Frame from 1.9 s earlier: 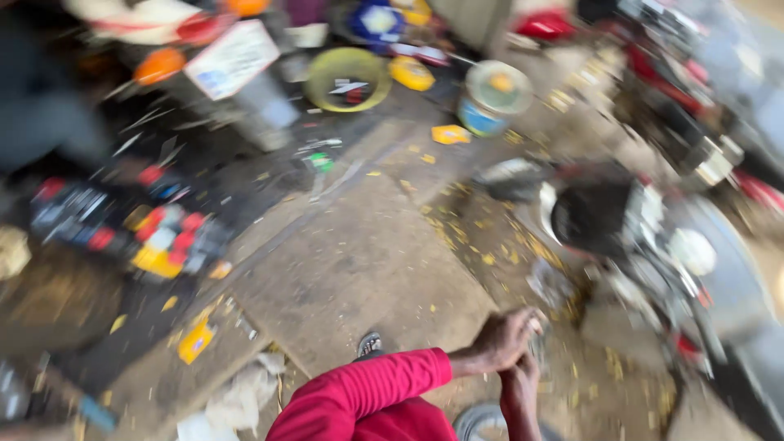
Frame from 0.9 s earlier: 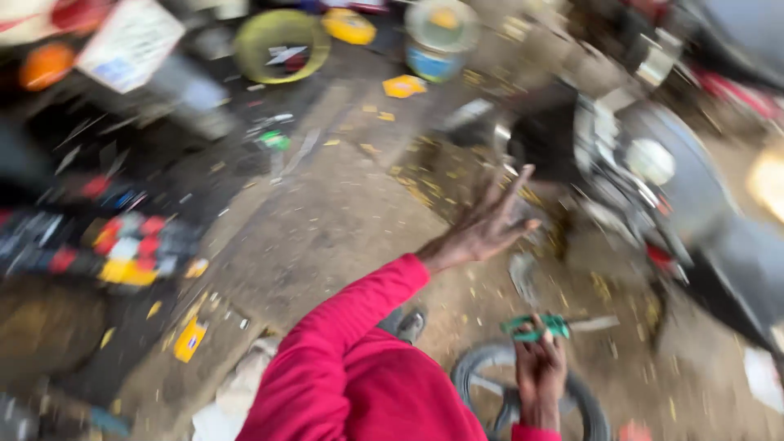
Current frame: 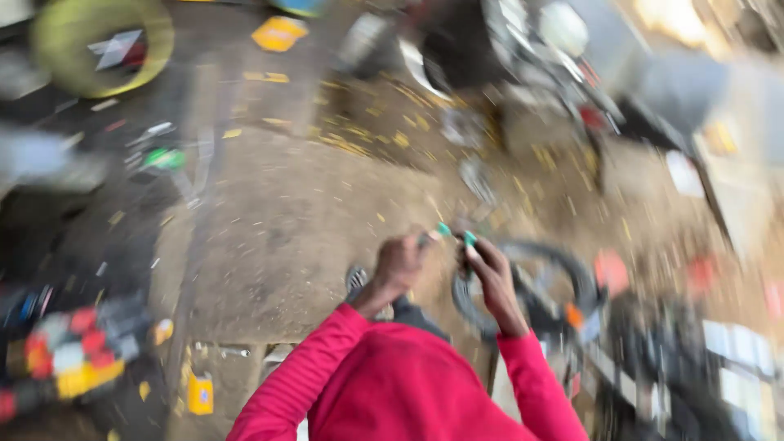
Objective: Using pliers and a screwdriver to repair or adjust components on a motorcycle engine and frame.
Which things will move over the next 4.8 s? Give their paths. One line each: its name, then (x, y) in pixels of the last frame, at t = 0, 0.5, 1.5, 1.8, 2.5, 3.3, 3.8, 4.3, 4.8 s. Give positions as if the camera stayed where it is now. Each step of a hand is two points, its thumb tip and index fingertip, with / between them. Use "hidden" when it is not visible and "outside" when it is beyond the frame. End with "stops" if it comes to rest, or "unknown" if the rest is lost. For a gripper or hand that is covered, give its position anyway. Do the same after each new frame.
green-handled needle-nose pliers: (458, 235) (570, 277) (694, 396) (715, 339) outside outside outside outside outside
black and red Hero Honda motorcycle: (625, 80) (625, 80) (625, 80) (625, 80) (625, 80) outside (754, 11) outside outside
left hand: (433, 236)/(425, 235) (551, 286)/(549, 279) (678, 390)/(654, 379) (696, 337)/(683, 326) (657, 165)/(639, 164) (693, 88)/(658, 84) (646, 62)/(641, 66) (652, 65)/(644, 67) (655, 64)/(641, 71)
right hand: (469, 249)/(459, 236) (558, 289)/(550, 274) (706, 400)/(689, 376) (718, 340)/(699, 326) outside/(777, 215) outside outside outside outside

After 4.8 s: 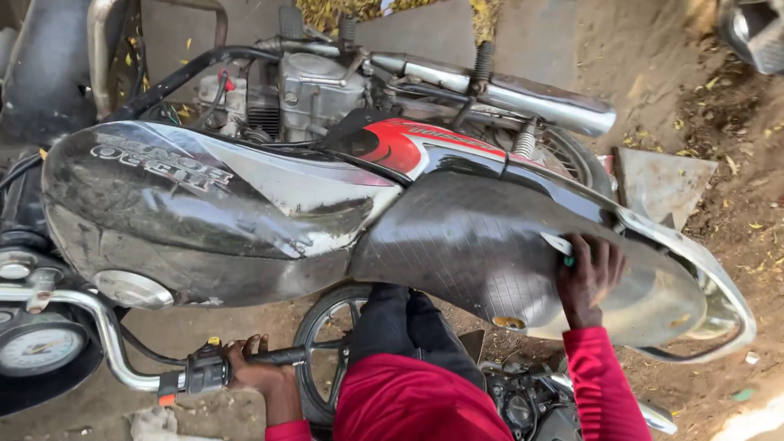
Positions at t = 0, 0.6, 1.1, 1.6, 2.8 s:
green-handled needle-nose pliers: (567, 251) (564, 238) (561, 234) (567, 234) (723, 360)
black and red Hero Honda motorcycle: (368, 214) (383, 171) (387, 170) (388, 173) (368, 366)
left hand: (231, 346)/(226, 345) (233, 352)/(236, 349) (237, 355)/(244, 353) (230, 351)/(232, 355) (233, 305)/(194, 351)
right hand: (567, 245)/(566, 236) (565, 226)/(568, 220) (563, 219)/(564, 214) (567, 219)/(573, 216) (719, 344)/(721, 343)

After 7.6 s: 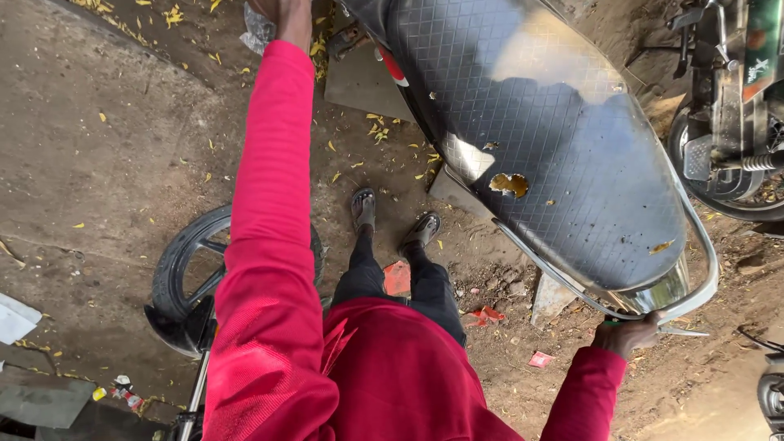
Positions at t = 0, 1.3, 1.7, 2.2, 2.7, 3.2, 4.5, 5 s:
green-handled needle-nose pliers: (662, 328) (741, 298) (720, 325) hidden hidden hidden (424, 350) (480, 309)
black and red Hero Honda motorcycle: (490, 86) (476, 30) outside stops
right hand: (655, 310)/(648, 304) (748, 275)/outside unknown

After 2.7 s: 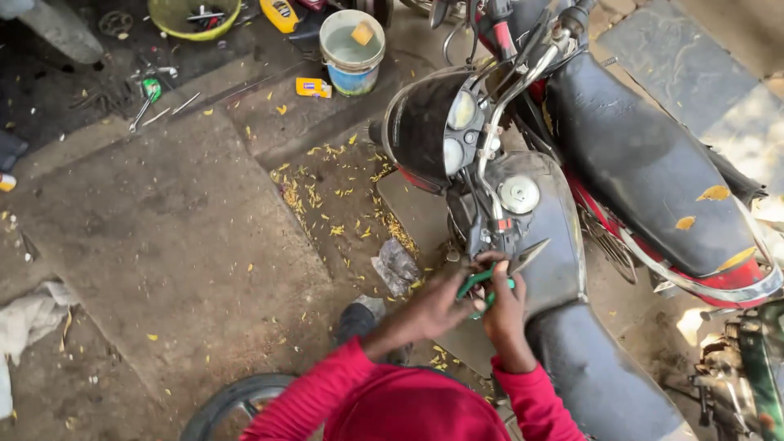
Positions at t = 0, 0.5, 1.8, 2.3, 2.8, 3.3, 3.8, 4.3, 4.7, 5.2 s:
green-handled needle-nose pliers: (505, 272) (486, 59) outside outside outside outside outside stops
screwdriver with green handle and yellow shaft: (363, 359) (363, 359) (363, 359) (363, 359) (363, 359) (363, 359) (363, 359) (363, 359) (372, 436) outside
left hand: (479, 305)/(474, 269) (453, 333)/(468, 289) unknown
right hand: (502, 266)/(484, 262) (466, 306)/(470, 277) outside outside outside (495, 409)/(502, 417) (463, 421)/(476, 426) (375, 429)/(377, 434) (364, 424)/(366, 429) outside

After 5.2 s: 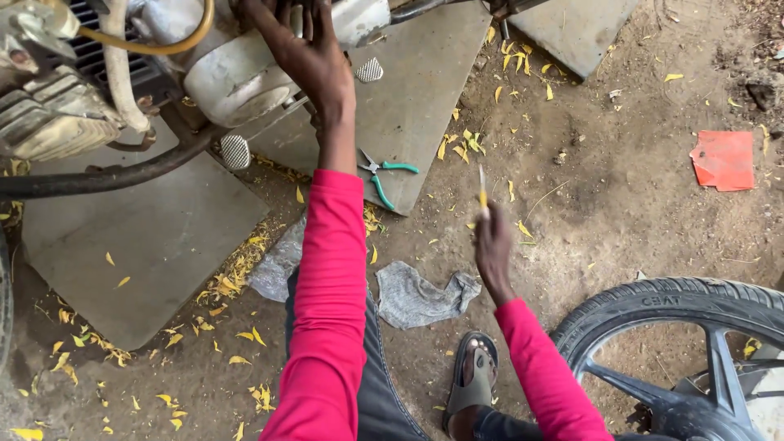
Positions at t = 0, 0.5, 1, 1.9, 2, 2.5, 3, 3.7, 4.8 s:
screwdriver with green handle and yellow shaft: (484, 208) (402, 76) (392, 61) (395, 67) (397, 70) (398, 72) (388, 63) (387, 63) (398, 64)
left hand: (325, 0)/outside outside outside (378, 5)/(391, 13) (381, 5)/(394, 16) (376, 6)/(392, 3) outside outside (387, 30)/(399, 24)
right hand: (484, 213)/(479, 203) (401, 81)/(388, 66) (387, 52)/(370, 37) (402, 106)/(388, 99) (411, 106)/(392, 119) (403, 106)/(412, 104) (395, 98)/(398, 112) (393, 80)/(401, 113) (418, 76)/(398, 90)

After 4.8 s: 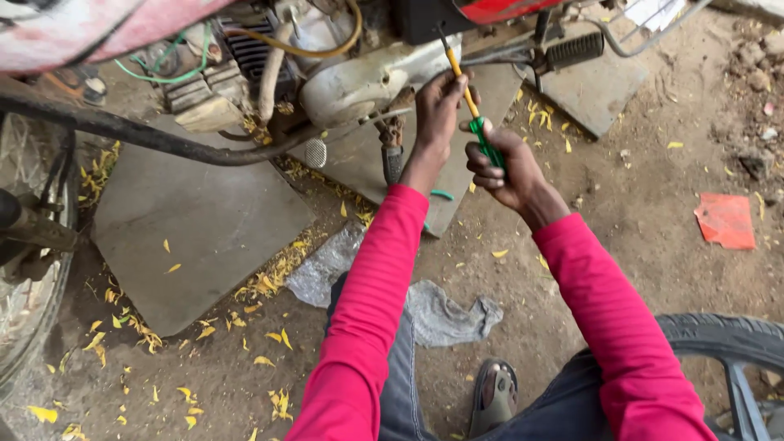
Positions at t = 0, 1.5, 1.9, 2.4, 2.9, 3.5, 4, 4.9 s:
screwdriver with green handle and yellow shaft: (470, 104) (475, 103) (475, 104) (470, 95) (479, 90) (481, 93) (479, 103) (477, 105)
right hand: (490, 118)/(468, 127) (486, 123)/(470, 133) (488, 119)/(471, 129) (476, 120)/(482, 106) (482, 115)/(495, 112) (486, 119)/(502, 111) (489, 113)/(477, 122) (480, 106)/(462, 112)

